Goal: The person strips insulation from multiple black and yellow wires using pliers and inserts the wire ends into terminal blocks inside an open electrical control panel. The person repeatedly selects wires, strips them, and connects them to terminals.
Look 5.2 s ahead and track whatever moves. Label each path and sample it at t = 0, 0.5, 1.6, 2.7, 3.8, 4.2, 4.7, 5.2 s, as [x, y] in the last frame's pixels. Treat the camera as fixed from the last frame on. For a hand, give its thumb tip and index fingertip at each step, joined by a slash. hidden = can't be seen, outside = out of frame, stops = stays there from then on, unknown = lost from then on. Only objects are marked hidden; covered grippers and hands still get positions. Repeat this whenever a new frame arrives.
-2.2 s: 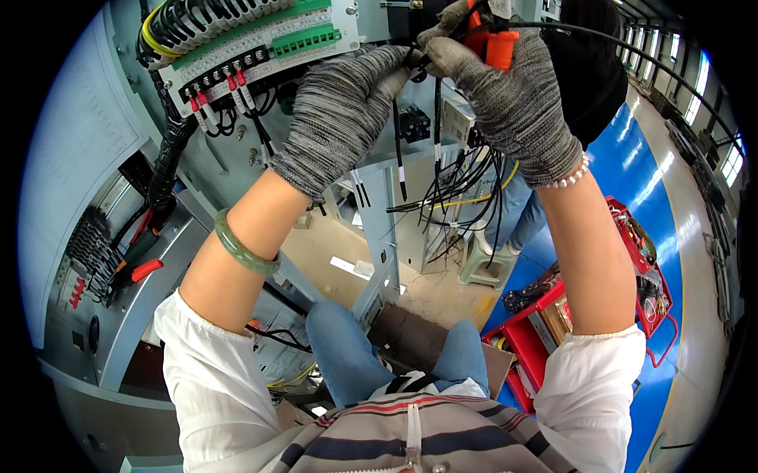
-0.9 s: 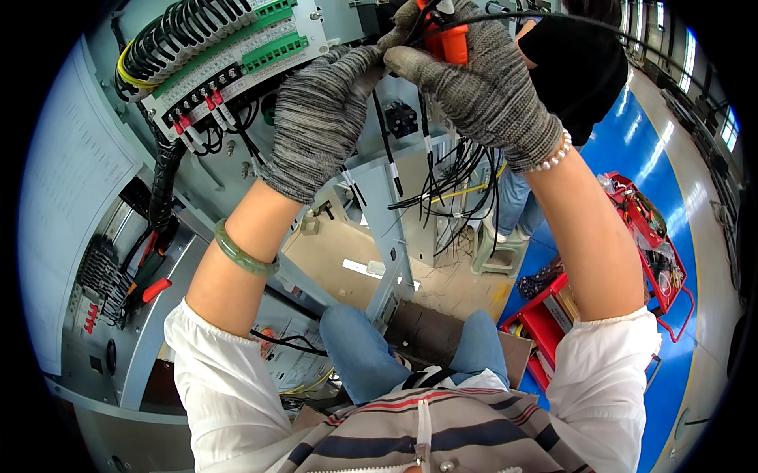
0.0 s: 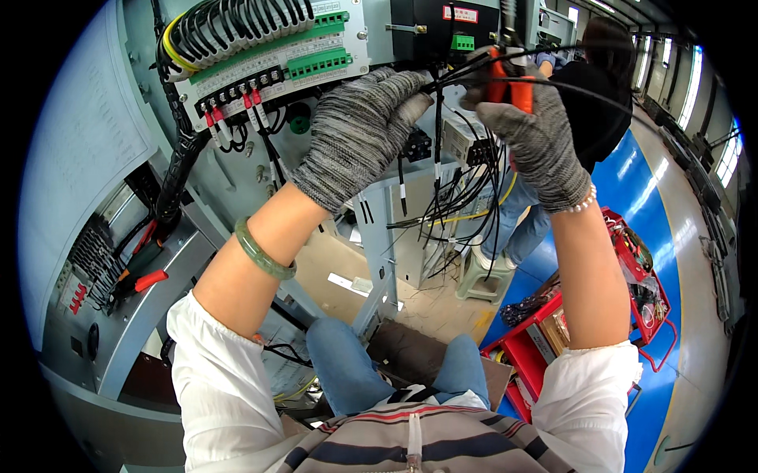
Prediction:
orange-handled wire stripping pliers: [509, 69] [494, 105] [479, 87] [552, 127] [533, 67] [508, 23] [550, 77] [551, 100]
black wires with white sleeves: [448, 78] [448, 68] [445, 73] [428, 101] hidden hidden hidden hidden
pair of long black wires: hidden hidden hidden [476, 108] [476, 108] [476, 108] [479, 91] [483, 114]
left hand: [424, 100]/[419, 83] [430, 98]/[422, 79] [438, 89]/[425, 81] [420, 115]/[422, 91] [456, 139]/[459, 140] [452, 136]/[433, 95] [448, 110]/[443, 79] [450, 105]/[439, 91]
right hand: [480, 106]/[473, 67] [504, 142]/[508, 87] [468, 131]/[501, 77] [529, 157]/[523, 130] [501, 80]/[496, 66] [472, 41]/[482, 29] [508, 92]/[512, 78] [513, 116]/[518, 100]

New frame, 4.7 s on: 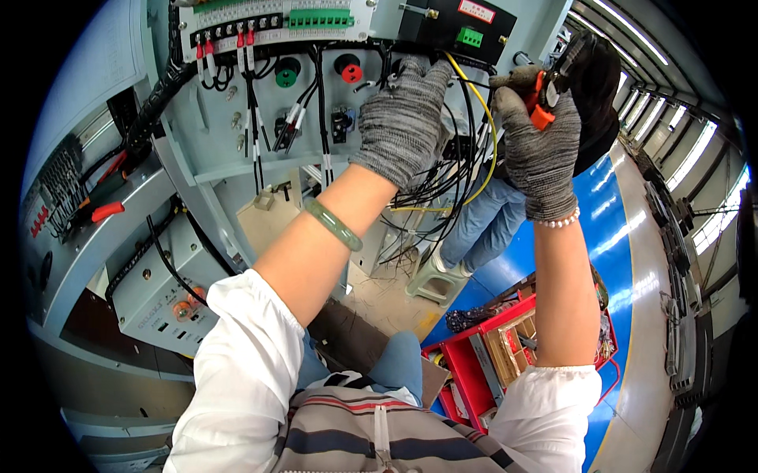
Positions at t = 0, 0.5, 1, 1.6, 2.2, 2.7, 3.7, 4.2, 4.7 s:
orange-handled wire stripping pliers: [548, 90] [543, 111] [555, 112] [546, 116] [527, 114] [512, 136] [536, 125] [533, 130] [515, 138]
pair of long black wires: [471, 83] [469, 106] [477, 100] [474, 111] [471, 118] [477, 126] [476, 115] [476, 118] [471, 123]
left hand: [436, 99]/[439, 69] [439, 95]/[433, 79] [442, 103]/[446, 79] [450, 97]/[461, 112] [460, 116]/[465, 123] [474, 103]/[477, 116] [458, 123]/[463, 128] [462, 104]/[469, 119] [462, 97]/[465, 109]
right hand: [501, 93]/[509, 81] [500, 117]/[509, 103] [516, 110]/[516, 103] [500, 134]/[508, 119] [497, 139]/[500, 121] [486, 157]/[497, 140] [499, 147]/[506, 136] [495, 153]/[503, 137] [483, 162]/[493, 142]

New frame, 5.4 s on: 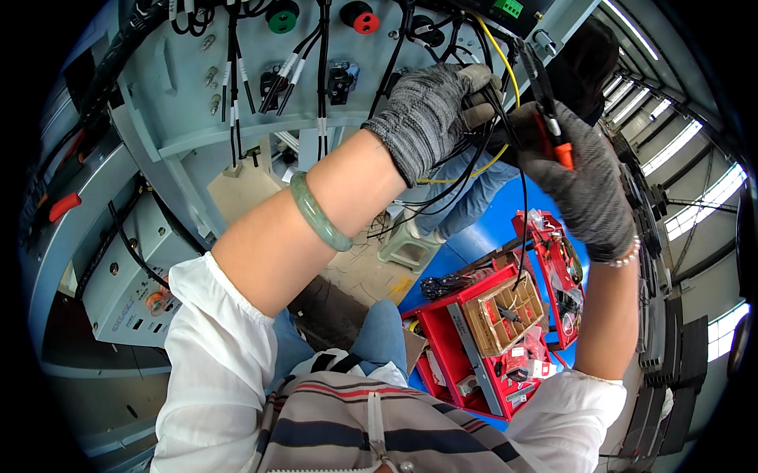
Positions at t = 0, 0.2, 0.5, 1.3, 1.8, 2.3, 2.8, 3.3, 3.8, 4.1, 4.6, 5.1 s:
orange-handled wire stripping pliers: [552, 125] [589, 128] [526, 204] [493, 141] [490, 132] [497, 133] [506, 237] [439, 279] [435, 272] [441, 228] [443, 167] [463, 170]
pair of long black wires: [495, 99] [499, 103] [511, 102] [505, 103] [499, 101] [500, 96] [496, 66] stops
left hand: [491, 105]/[496, 95] [491, 102]/[495, 93] [493, 78]/[500, 85] [495, 97]/[497, 94] [475, 79]/[488, 90] [489, 85]/[494, 98] [437, 194]/[444, 188] [391, 294]/[396, 295] [347, 263]/[357, 261] [363, 217]/[359, 203] [404, 154]/[393, 122] [423, 147]/[420, 142]
right hand: [529, 159]/[527, 121] [572, 160]/[573, 122] [507, 198]/[532, 174] [473, 151]/[514, 129] [476, 137]/[509, 123] [478, 132]/[496, 126] [479, 243]/[481, 220] [410, 298]/[402, 261] [406, 277]/[406, 262] [405, 237]/[416, 205] [402, 188]/[418, 150] [424, 190]/[424, 157]

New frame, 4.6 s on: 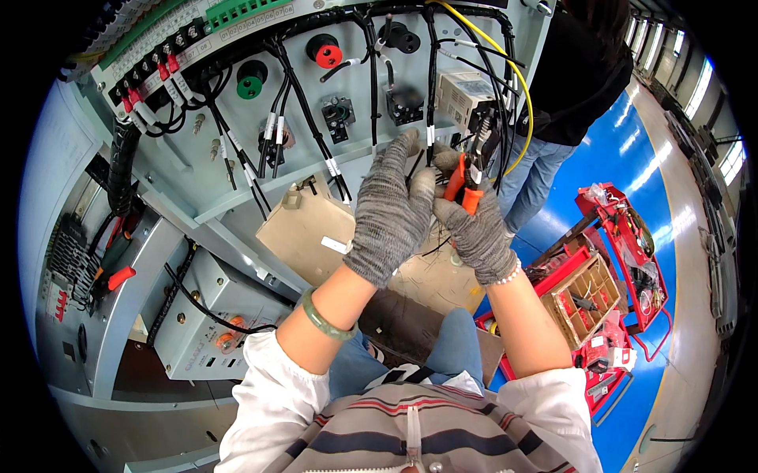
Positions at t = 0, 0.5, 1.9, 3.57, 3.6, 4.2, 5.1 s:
orange-handled wire stripping pliers: [471, 173] [492, 171] [485, 187] [477, 188] [478, 188] [482, 187] [482, 183]
left hand: [427, 169]/[408, 138] [443, 158]/[440, 152] [441, 163]/[437, 160] [440, 155]/[429, 145] [437, 154]/[427, 143] [399, 154]/[420, 158] [422, 158]/[420, 151]
right hand: [433, 204]/[441, 160] [454, 203]/[449, 166] [455, 230]/[448, 185] [451, 230]/[445, 188] [452, 229]/[445, 188] [455, 224]/[446, 180] [452, 222]/[446, 183]

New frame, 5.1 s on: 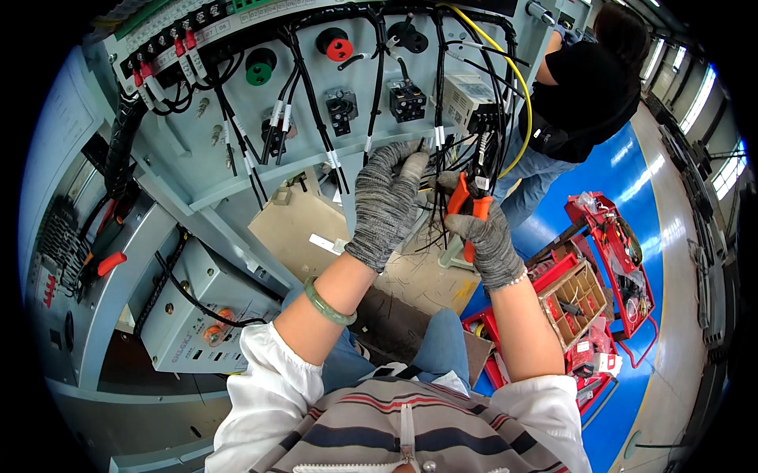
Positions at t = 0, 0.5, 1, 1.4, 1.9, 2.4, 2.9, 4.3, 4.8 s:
orange-handled wire stripping pliers: [477, 184] [479, 189] [480, 187] [479, 188] [478, 191] [478, 195] [491, 197] [475, 198] [476, 198]
left hand: [420, 157]/[418, 150] [424, 185]/[419, 178] [436, 190]/[433, 180] [430, 161]/[419, 144] [448, 151]/[431, 130] [452, 148]/[434, 130] [448, 149]/[429, 133] stops
right hand: [446, 220]/[442, 182] [446, 220]/[444, 185] [452, 222]/[446, 181] [452, 224]/[446, 181] [450, 227]/[444, 184] [449, 233]/[446, 186] [486, 236]/[478, 191] [501, 232]/[477, 191] [501, 233]/[474, 185]

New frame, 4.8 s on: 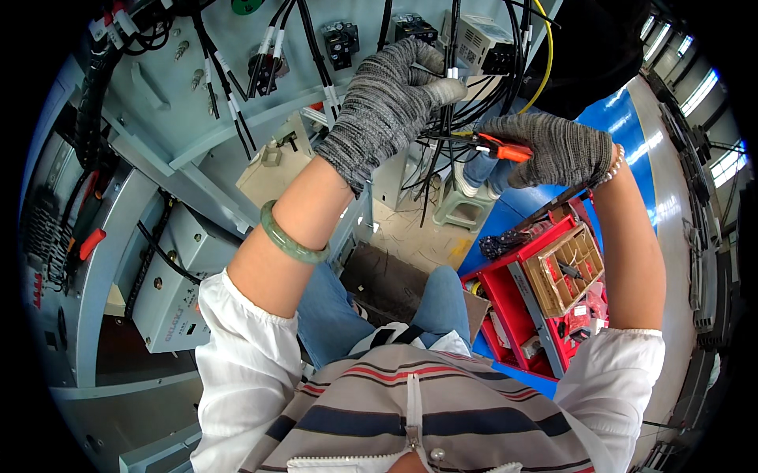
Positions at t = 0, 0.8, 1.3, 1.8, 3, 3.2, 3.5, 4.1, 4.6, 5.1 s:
orange-handled wire stripping pliers: [486, 145] [486, 142] [486, 138] [479, 140] [474, 146] [472, 144] [467, 144] [470, 148] [469, 149] [499, 219]
left hand: [458, 96]/[440, 74] [465, 94]/[439, 80] [447, 89]/[432, 72] [434, 143]/[434, 152] [443, 148]/[446, 160] [443, 148]/[444, 162] [441, 150]/[438, 162] [447, 150]/[448, 166] [445, 152]/[450, 168] [402, 161]/[405, 160]
right hand: [513, 184]/[483, 132] [513, 172]/[491, 137] [518, 165]/[494, 134] [508, 169]/[492, 143] [498, 180]/[480, 142] [497, 177]/[482, 143] [502, 173]/[487, 146] [491, 173]/[484, 156] [493, 178]/[483, 158] [484, 255]/[477, 212]

